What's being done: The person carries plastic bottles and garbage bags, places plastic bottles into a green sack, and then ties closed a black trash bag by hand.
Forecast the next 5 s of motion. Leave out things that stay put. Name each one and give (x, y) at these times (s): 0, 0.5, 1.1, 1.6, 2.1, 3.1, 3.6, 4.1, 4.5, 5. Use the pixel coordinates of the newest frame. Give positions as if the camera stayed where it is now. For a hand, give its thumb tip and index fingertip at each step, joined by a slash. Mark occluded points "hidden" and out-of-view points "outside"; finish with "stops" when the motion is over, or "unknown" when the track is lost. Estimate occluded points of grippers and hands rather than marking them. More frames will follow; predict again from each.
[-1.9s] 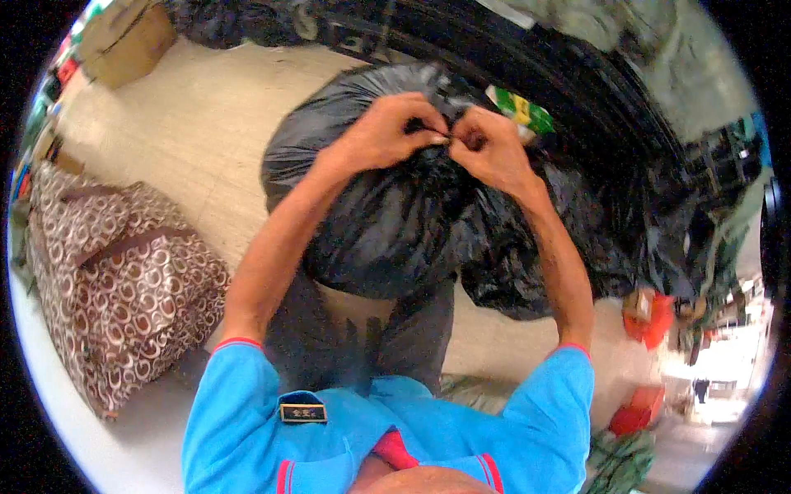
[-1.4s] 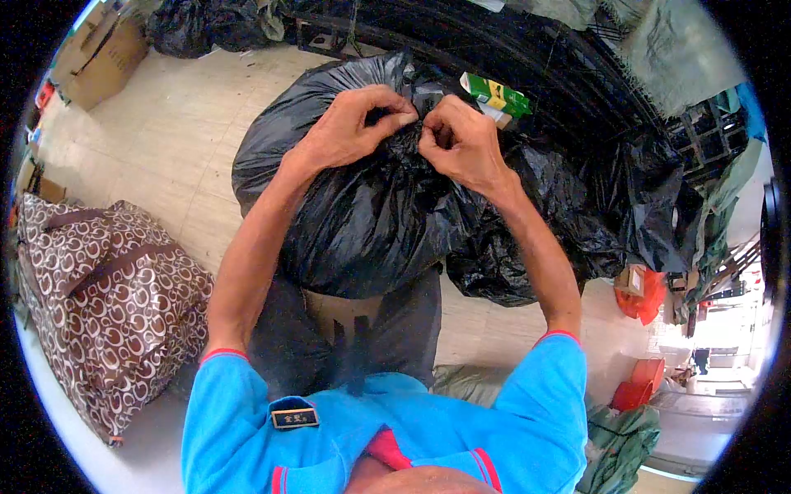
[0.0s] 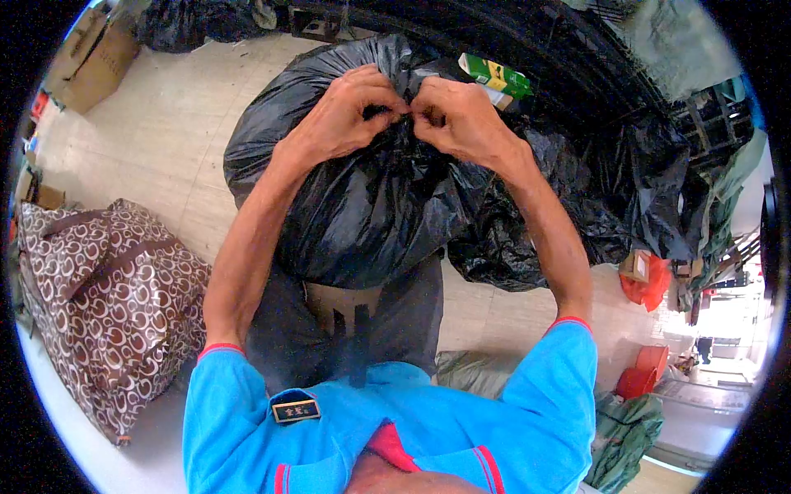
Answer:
full black trash bag: (353, 161) (350, 157) (353, 157) (353, 158) (351, 157) (329, 168) (348, 161) stops
left hand: (389, 118)/(399, 107) (393, 110)/(404, 99) (397, 115)/(407, 100) (396, 110)/(406, 100) (395, 112)/(406, 101) (400, 116)/(408, 104) (395, 113)/(403, 100) (401, 105)/(409, 93) (397, 113)/(405, 102) (398, 105)/(402, 91)
right hand: (421, 116)/(422, 107) (419, 116)/(427, 109) (421, 113)/(428, 110) (427, 111)/(428, 111) (426, 114)/(425, 106) (429, 112)/(436, 104) (429, 101)/(436, 96) (426, 110)/(433, 104) (424, 113)/(429, 106) (417, 114)/(432, 110)

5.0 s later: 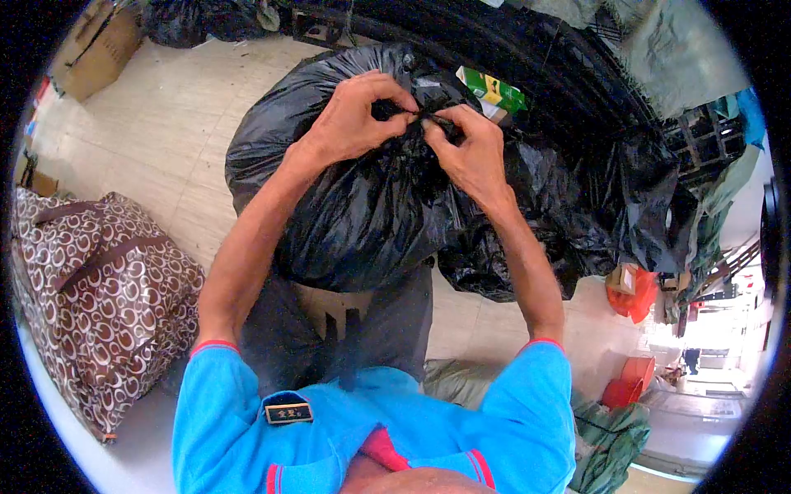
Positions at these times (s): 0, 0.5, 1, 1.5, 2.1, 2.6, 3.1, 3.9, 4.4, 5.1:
left hand: (405, 117)/(410, 104) (414, 119)/(407, 104) (404, 112)/(399, 105) (400, 106)/(397, 94) (383, 111)/(395, 98) (394, 116)/(399, 107) (395, 118)/(398, 109) (401, 121)/(405, 110) (397, 126)/(406, 106) (398, 120)/(394, 107)
right hand: (423, 127)/(437, 123) (441, 121)/(441, 117) (449, 107)/(443, 115) (445, 112)/(442, 101) (438, 148)/(432, 122) (423, 116)/(425, 110) (421, 120)/(423, 114) (422, 126)/(426, 117) (426, 128)/(432, 120) (425, 121)/(433, 114)

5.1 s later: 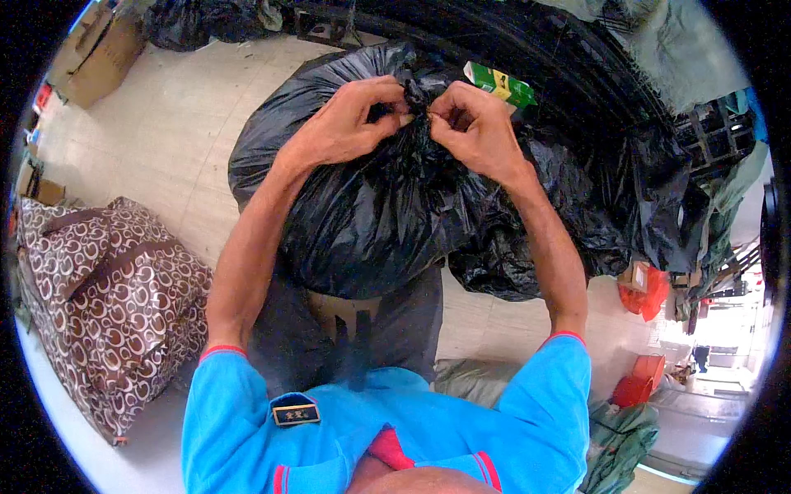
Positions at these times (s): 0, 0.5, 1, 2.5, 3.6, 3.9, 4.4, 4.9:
full black trash bag: (358, 168) (357, 168) (360, 168) (350, 163) (336, 169) (340, 169) (346, 172) (355, 169)
left hand: (405, 124)/(400, 110) (407, 129)/(405, 115) (417, 139)/(408, 116) (384, 85)/(387, 73) (326, 148)/(327, 143) (340, 161)/(347, 156) (347, 142)/(350, 130) (375, 147)/(384, 130)
right hand: (433, 124)/(441, 116) (436, 125)/(434, 125) (440, 117)/(433, 119) (413, 67)/(419, 67) (361, 141)/(365, 128) (368, 137)/(381, 134) (388, 144)/(387, 134) (405, 135)/(403, 128)

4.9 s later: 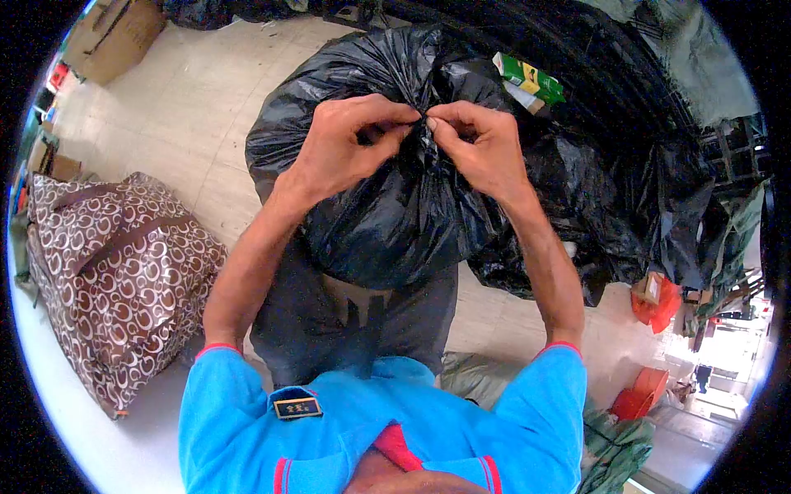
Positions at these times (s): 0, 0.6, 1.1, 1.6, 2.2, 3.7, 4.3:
left hand: (401, 133)/(412, 116) (431, 132)/(435, 119) (451, 134)/(445, 93) (451, 130)/(433, 97) (449, 125)/(438, 100) (430, 117)/(431, 103) (430, 120)/(432, 104)
right hand: (433, 122)/(431, 115) (458, 118)/(451, 118) (473, 118)/(474, 106) (480, 98)/(480, 90) (482, 79)/(479, 95) (458, 116)/(458, 103) (460, 111)/(462, 103)

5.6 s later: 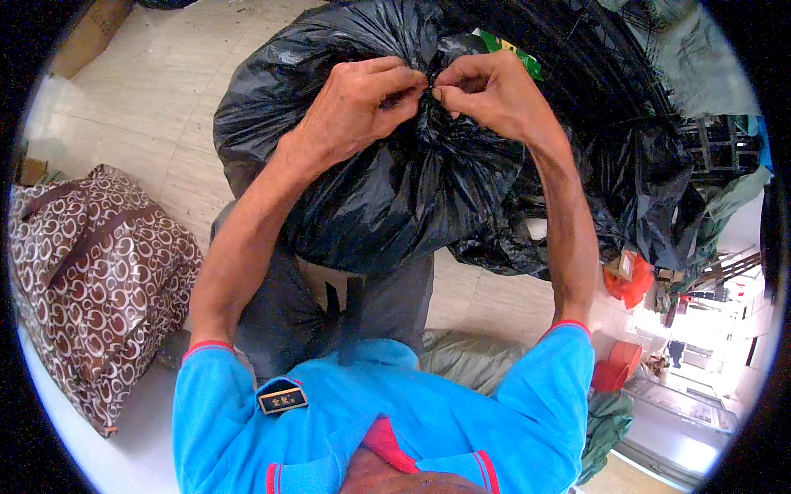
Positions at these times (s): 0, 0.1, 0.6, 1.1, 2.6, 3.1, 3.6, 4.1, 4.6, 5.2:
left hand: (415, 98)/(421, 80) (414, 98)/(419, 80) (416, 82)/(423, 66) (415, 94)/(417, 80) (428, 105)/(430, 87) (428, 105)/(427, 87) (427, 105)/(427, 87) (424, 99)/(426, 82) (423, 102)/(427, 87) (410, 103)/(417, 93)
right hand: (442, 96)/(442, 95) (443, 94)/(443, 94) (451, 82)/(447, 86) (444, 95)/(445, 93) (446, 99)/(450, 95) (449, 102)/(452, 96) (442, 100)/(443, 89) (444, 91)/(438, 94) (446, 96)/(445, 89) (437, 102)/(435, 91)

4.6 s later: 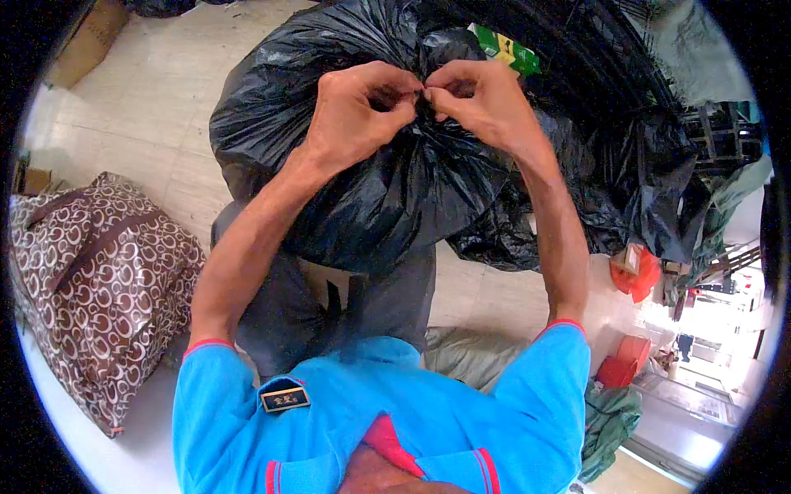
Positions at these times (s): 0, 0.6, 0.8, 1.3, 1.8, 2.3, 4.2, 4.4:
left hand: (410, 99)/(414, 84) (397, 101)/(403, 90) (395, 101)/(399, 89) (398, 99)/(403, 78) (401, 99)/(405, 68) (401, 97)/(408, 71) unknown

